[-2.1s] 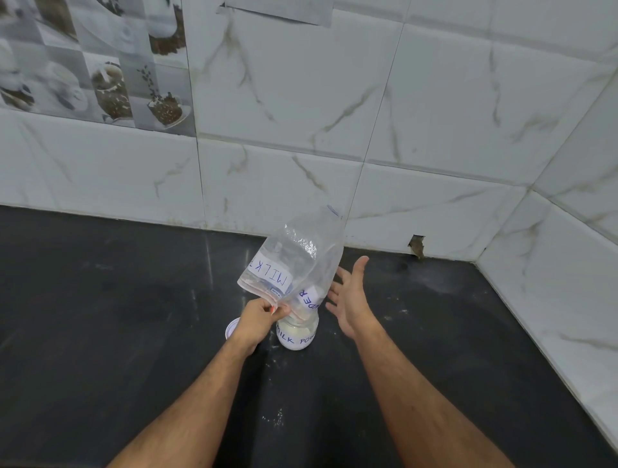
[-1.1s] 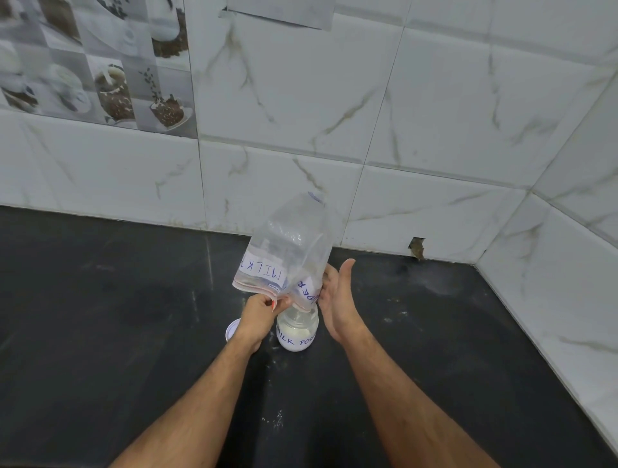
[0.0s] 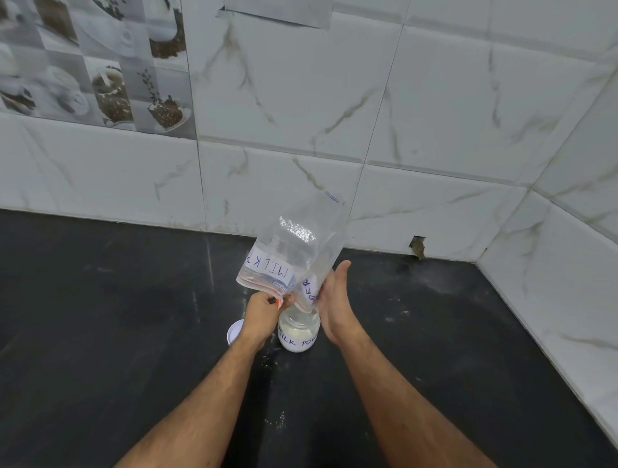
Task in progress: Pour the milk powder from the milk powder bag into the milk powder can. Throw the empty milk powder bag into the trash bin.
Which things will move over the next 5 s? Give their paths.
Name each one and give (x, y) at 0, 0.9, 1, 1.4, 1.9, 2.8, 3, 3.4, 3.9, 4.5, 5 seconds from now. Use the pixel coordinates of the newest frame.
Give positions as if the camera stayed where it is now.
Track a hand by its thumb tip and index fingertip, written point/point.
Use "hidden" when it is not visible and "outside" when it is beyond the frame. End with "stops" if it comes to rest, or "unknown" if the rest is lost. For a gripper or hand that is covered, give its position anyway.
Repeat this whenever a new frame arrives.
clear zip bag labeled milk powder: (297, 251) (317, 251) (319, 254) (327, 261) (321, 251) (312, 263) (317, 262) (352, 240) (414, 286) (457, 307) (472, 301)
left hand: (295, 296)/(296, 290) (298, 296)/(284, 308) (299, 297)/(283, 309) (308, 301)/(301, 302) (292, 294)/(278, 302) (278, 314)/(282, 317) (272, 313)/(281, 312) (303, 279)/(296, 280) (367, 279)/(364, 268) (420, 246)/(407, 255) (431, 277)/(423, 297)
right hand: (346, 257)/(305, 257) (333, 245)/(345, 263) (331, 251)/(348, 266) (330, 279)/(328, 281) (337, 277)/(336, 274) (350, 291)/(347, 291) (352, 294)/(349, 294) (389, 271)/(388, 268) (460, 293)/(452, 288) (503, 273)/(501, 282) (518, 276)/(507, 278)

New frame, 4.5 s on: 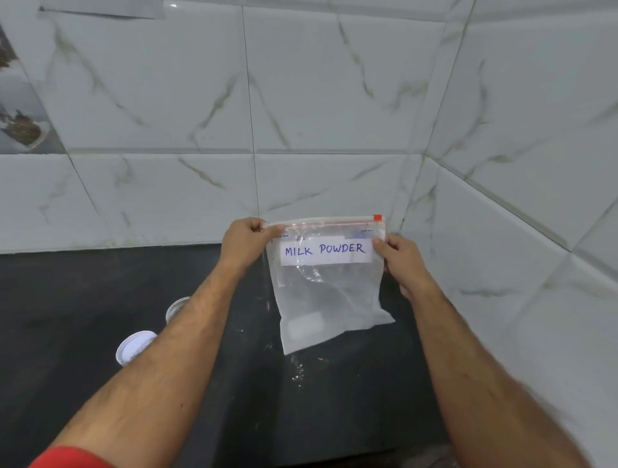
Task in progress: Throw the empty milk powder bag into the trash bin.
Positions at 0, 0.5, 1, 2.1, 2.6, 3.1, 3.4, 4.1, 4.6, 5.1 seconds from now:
clear zip bag labeled milk powder: (328, 282) (345, 273) (346, 274) (369, 389) outside outside outside outside outside outside
left hand: (283, 227)/(271, 239) (300, 256)/(298, 278) (291, 258)/(289, 280) (309, 361)/(320, 364) outside outside outside outside outside outside
right hand: (373, 241)/(370, 250) (387, 242)/(378, 244) (399, 224)/(397, 242) (423, 412)/(419, 394) outside outside outside outside outside outside

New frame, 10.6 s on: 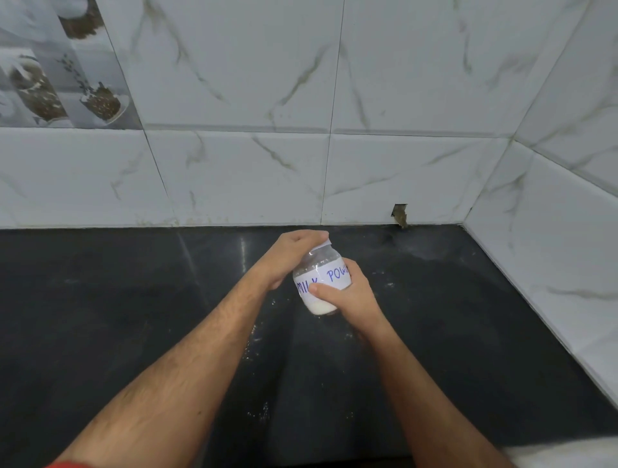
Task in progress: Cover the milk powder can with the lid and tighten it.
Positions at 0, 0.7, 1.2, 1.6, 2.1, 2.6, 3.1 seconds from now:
clear jar labeled milk powder: (322, 281) (320, 275) (322, 271) (312, 287) (307, 293) (323, 302) (336, 270)
white round jar lid: (315, 244) (312, 240) (317, 244) (307, 248) (303, 254) (324, 269) (335, 248)
left hand: (327, 236)/(331, 243) (330, 227)/(320, 231) (322, 224)/(316, 242) (327, 248)/(317, 237) (326, 251)/(316, 240) (307, 279)/(316, 280) (328, 262)/(323, 251)
right hand: (308, 289)/(328, 263) (301, 288)/(332, 256) (301, 292)/(335, 253) (299, 295)/(318, 269) (298, 303)/(305, 277) (319, 315)/(332, 291) (344, 284)/(344, 259)

